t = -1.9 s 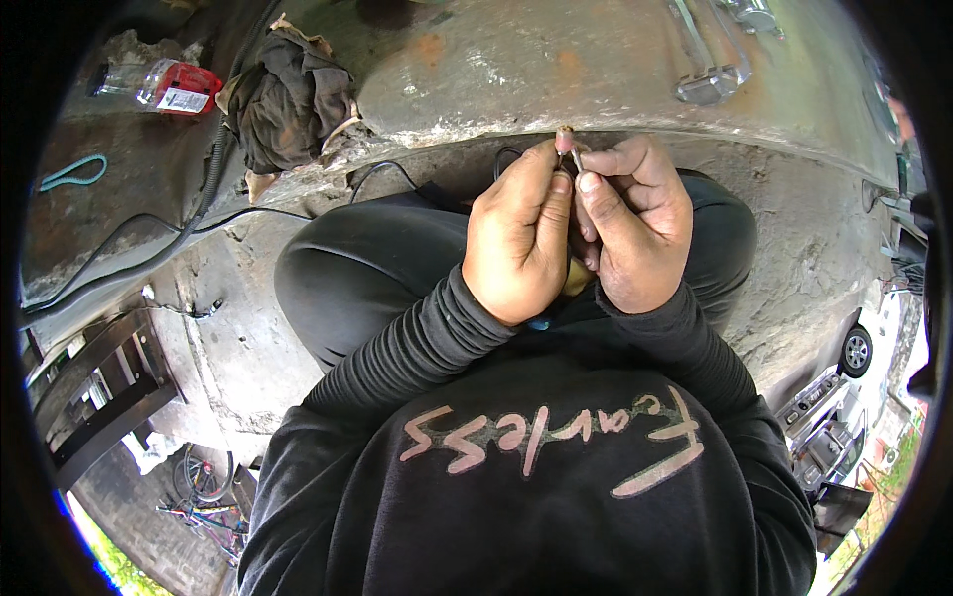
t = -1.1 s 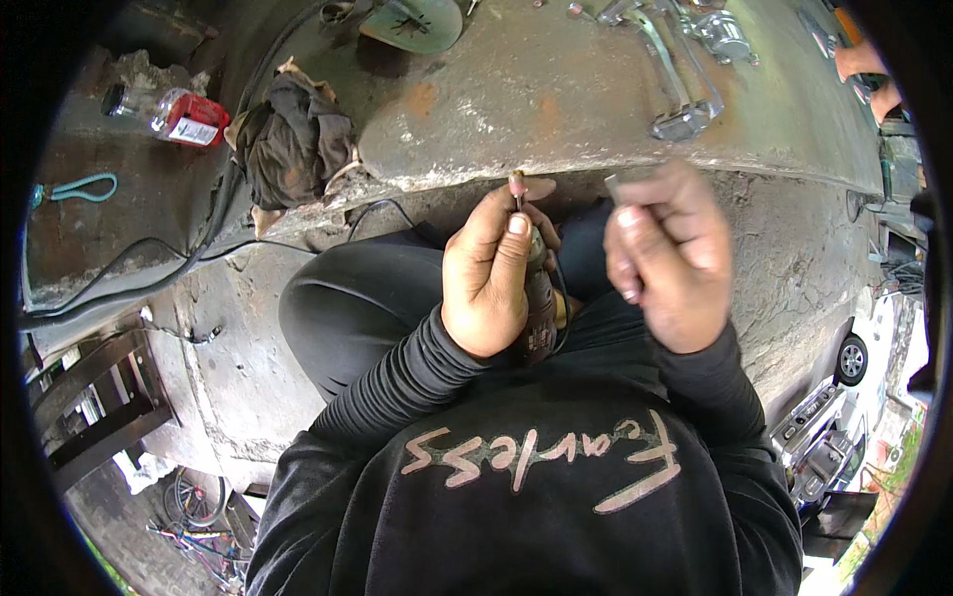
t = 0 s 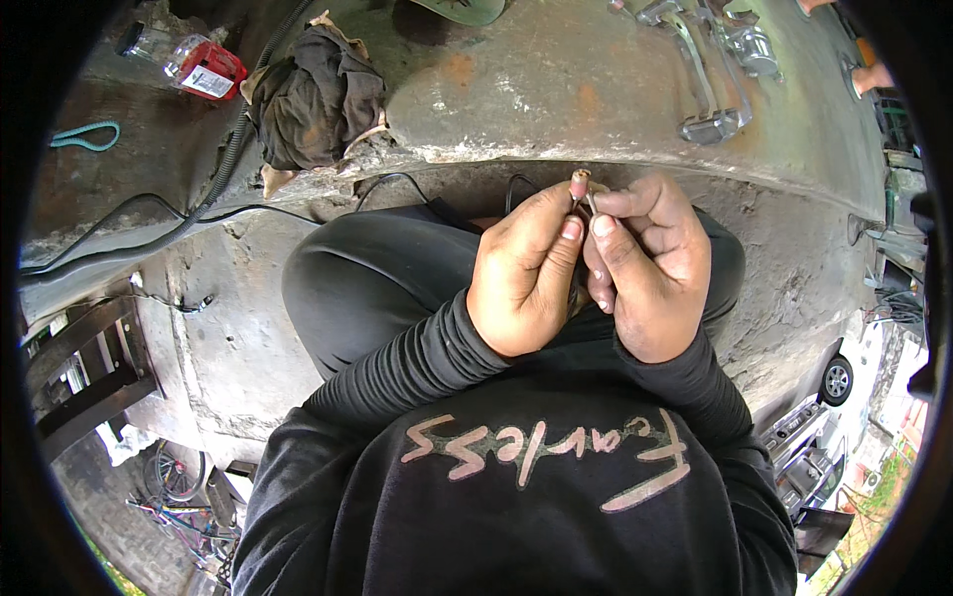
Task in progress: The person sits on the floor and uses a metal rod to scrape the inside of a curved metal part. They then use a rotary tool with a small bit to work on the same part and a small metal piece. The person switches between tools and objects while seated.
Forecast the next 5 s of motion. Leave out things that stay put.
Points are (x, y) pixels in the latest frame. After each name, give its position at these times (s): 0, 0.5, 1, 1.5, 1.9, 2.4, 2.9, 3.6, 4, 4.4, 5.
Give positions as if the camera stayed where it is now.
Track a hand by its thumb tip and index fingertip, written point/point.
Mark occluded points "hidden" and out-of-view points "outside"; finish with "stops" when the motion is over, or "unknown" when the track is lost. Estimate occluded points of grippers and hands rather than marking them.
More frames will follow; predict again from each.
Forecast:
corded rotary tool: (579, 268) (596, 244) (602, 229) (603, 218) (605, 217) (597, 210) (569, 256) (568, 280) (568, 283) (566, 290) (567, 294)
thin metal rod with red handle: (593, 207) (613, 218) (622, 224) (695, 211) (679, 174) (662, 169) (640, 211) (585, 214) (584, 218) (580, 219) (583, 228)
worn pink tip with brown end: (579, 183) (603, 197) (614, 201) (620, 203) (615, 202) (606, 193) (570, 171) (560, 176) (559, 179) (551, 181) (555, 189)
left hand: (570, 222)/(583, 181) (586, 234)/(604, 197) (590, 236)/(612, 195) (599, 241)/(618, 203) (600, 239)/(606, 215) (598, 231)/(604, 201) (567, 206)/(579, 174) (557, 216)/(577, 177) (555, 219)/(575, 177) (552, 222)/(571, 180) (549, 231)/(570, 187)
right hand: (601, 218)/(606, 207) (626, 233)/(628, 222) (638, 231)/(639, 220) (688, 232)/(689, 206) (616, 201)/(624, 176) (615, 182)/(601, 169) (629, 225)/(613, 211) (593, 234)/(591, 242) (590, 240)/(584, 242) (585, 238)/(581, 253) (603, 243)/(592, 278)

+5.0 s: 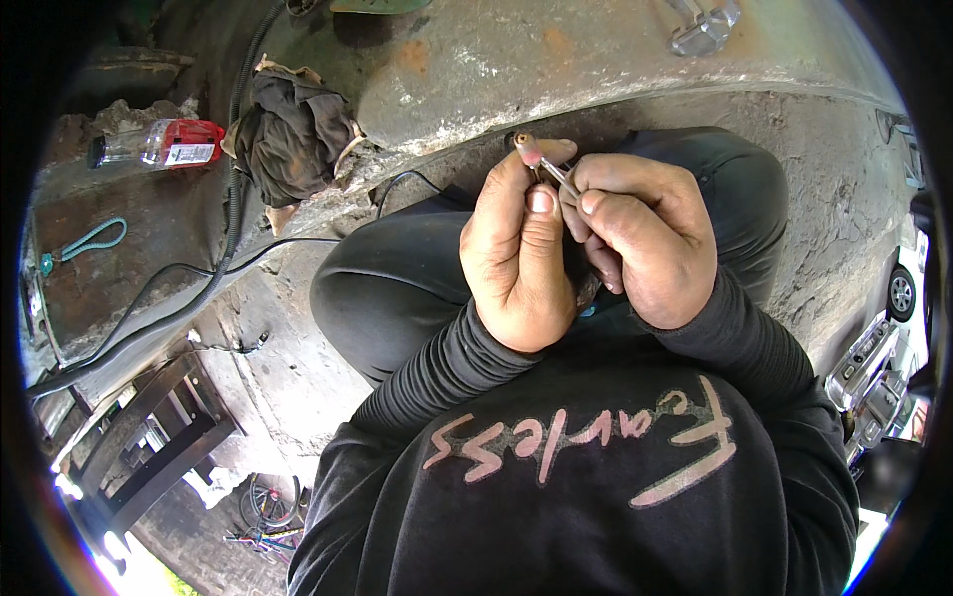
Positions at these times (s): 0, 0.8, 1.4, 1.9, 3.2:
corded rotary tool: (573, 261) (573, 253) (570, 215) (595, 188) (544, 223)
thin metal rod with red handle: (567, 183) (588, 193) (599, 191) (670, 144) outside
worn pink tip with brown end: (529, 149) (545, 161) (558, 158) (592, 159) hidden
left hand: (536, 196)/(547, 141) (552, 206)/(556, 142) (555, 195)/(568, 153) (596, 201)/(605, 176) (520, 173)/(518, 114)
right hand: (593, 195)/(596, 237) (616, 203)/(611, 255) (621, 206)/(625, 242) (595, 190)/(573, 141) outside

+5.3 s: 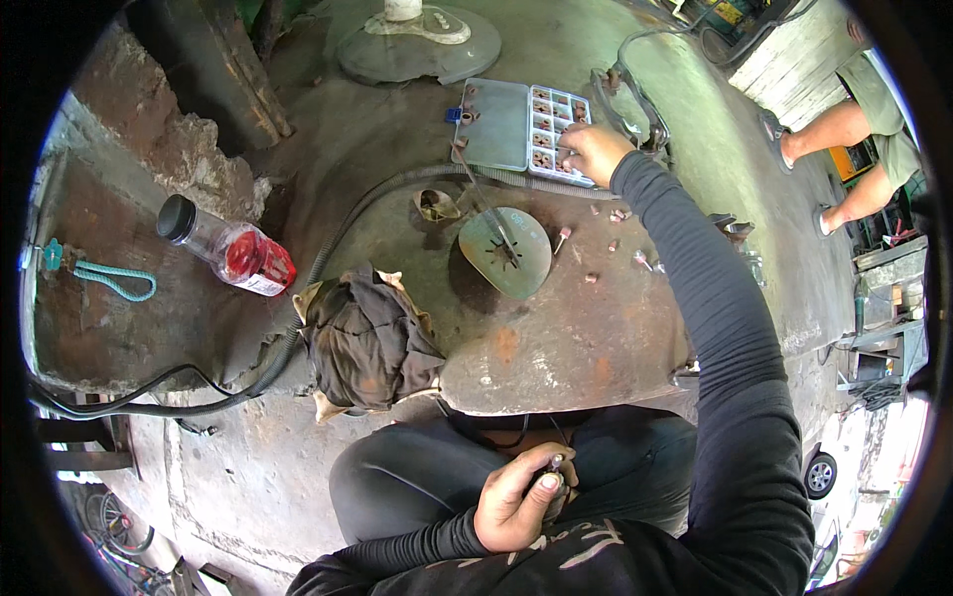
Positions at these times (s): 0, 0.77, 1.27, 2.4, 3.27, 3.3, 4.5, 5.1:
corded rotary tool: (554, 484) (556, 481) (556, 484) (557, 484) (571, 489) (574, 490) (609, 487) (610, 486)
thin metal rod with red handle: hidden (593, 141) (606, 137) (590, 156) (669, 357) (665, 385) (669, 476) (673, 473)
pink cylindrical tip: hidden (579, 162) (584, 159) hidden (642, 348) (633, 375) (631, 476) (633, 479)
left hand: (554, 479)/(565, 450) (555, 473)/(569, 444) (557, 475)/(568, 449) (555, 475)/(567, 447) (574, 476)/(586, 450) (578, 480)/(590, 454) (608, 495)/(627, 472) (609, 494)/(626, 473)
right hand: (568, 161)/(563, 151) (583, 157)/(582, 151) (593, 153)/(593, 150) (576, 172)/(570, 165) (661, 311)/(643, 314) (655, 355)/(638, 355) (645, 478)/(634, 468) (654, 476)/(644, 464)

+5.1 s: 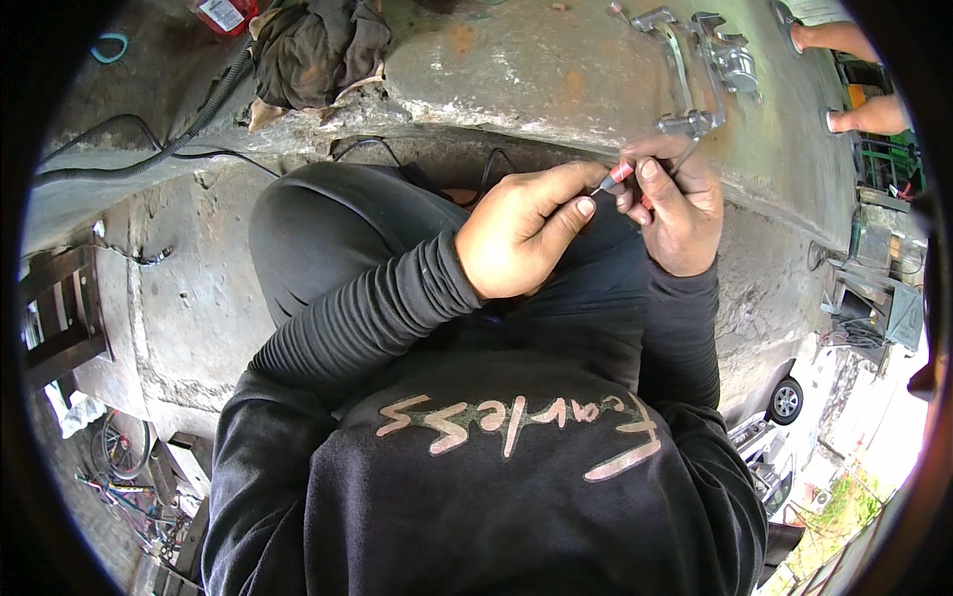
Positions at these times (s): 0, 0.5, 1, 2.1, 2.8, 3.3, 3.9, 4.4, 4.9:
corded rotary tool: (590, 195) (591, 205) (567, 212) (571, 232) (570, 239) (573, 238) (563, 227) (555, 192) (547, 166)
thin metal rod with red handle: (673, 167) (678, 112) (649, 76) (670, 195) (663, 212) (653, 221) (674, 181) hidden hidden
pink cylindrical tip: (619, 173) (644, 109) (600, 98) hidden hidden hidden hidden hidden hidden
left hand: (589, 204)/(609, 180) (585, 212)/(600, 174) (581, 214)/(595, 180) (585, 237)/(601, 206) (589, 242)/(601, 216) (589, 244)/(603, 218) (578, 233)/(589, 201) (562, 184)/(568, 149) (562, 177)/(569, 139)
right hand: (648, 165)/(631, 152) (649, 108)/(645, 100) (643, 97)/(639, 74) (698, 225)/(681, 184) (711, 210)/(696, 178) (695, 195)/(680, 173) (705, 170)/(698, 153) (590, 193)/(587, 195) (584, 210)/(582, 201)

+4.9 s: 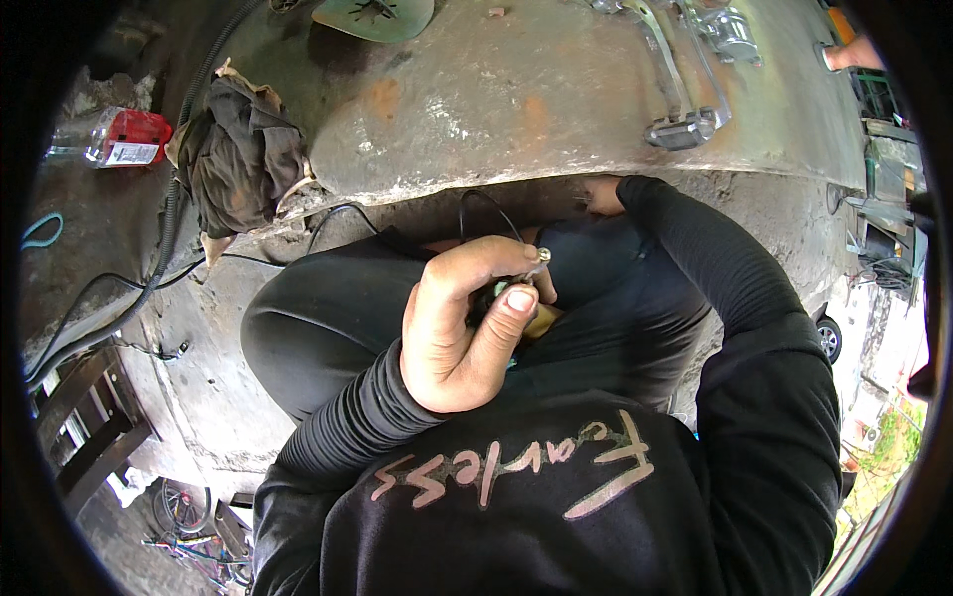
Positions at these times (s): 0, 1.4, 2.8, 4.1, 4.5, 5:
corded rotary tool: (503, 291) (562, 255) (597, 234) (557, 308) (553, 327) (567, 307)
thin metal rod with red handle: hidden hidden hidden (735, 286) (710, 318) (689, 319)
pink cylindrical tip: hidden hidden hidden (625, 276) (618, 302) (615, 281)
left hand: (527, 290)/(524, 252) (562, 280)/(548, 237) (582, 237)/(572, 198) (577, 311)/(586, 283) (575, 332)/(582, 304) (578, 314)/(580, 286)
right hand: (587, 215)/(584, 203) (636, 237)/(629, 229) (620, 246)/(605, 231) (647, 289)/(643, 269) (631, 302)/(622, 283) (634, 293)/(629, 271)

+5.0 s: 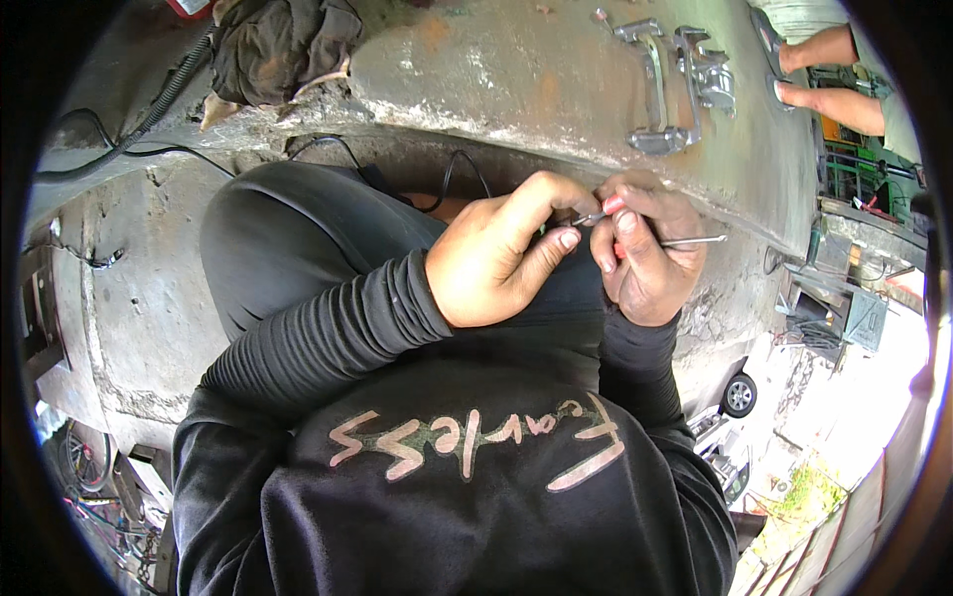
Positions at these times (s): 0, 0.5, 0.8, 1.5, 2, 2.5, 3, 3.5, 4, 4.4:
thin metal rod with red handle: (670, 243) (659, 237) (657, 231) (677, 228) (683, 230) (678, 239) (658, 233) (650, 233) (650, 233) (642, 229)
pink cylindrical tip: (612, 204) (608, 198) (602, 195) (626, 201) (617, 204) (607, 207) (607, 201) (603, 200) (595, 197) (589, 196)
left hand: (570, 236)/(579, 208) (570, 230)/(576, 210) (570, 230)/(575, 208) (566, 241)/(574, 220) (571, 235)/(580, 209) (572, 237)/(581, 211) (570, 233)/(577, 213) (569, 230)/(576, 212) (566, 225)/(564, 185) (563, 222)/(570, 169)
right hand: (626, 217)/(625, 197) (618, 208)/(619, 190) (613, 206)/(611, 188) (633, 210)/(626, 183) (619, 213)/(627, 188) (621, 213)/(619, 194) (617, 212)/(616, 192) (609, 208)/(609, 193) (604, 207)/(603, 192) (594, 204)/(594, 186)

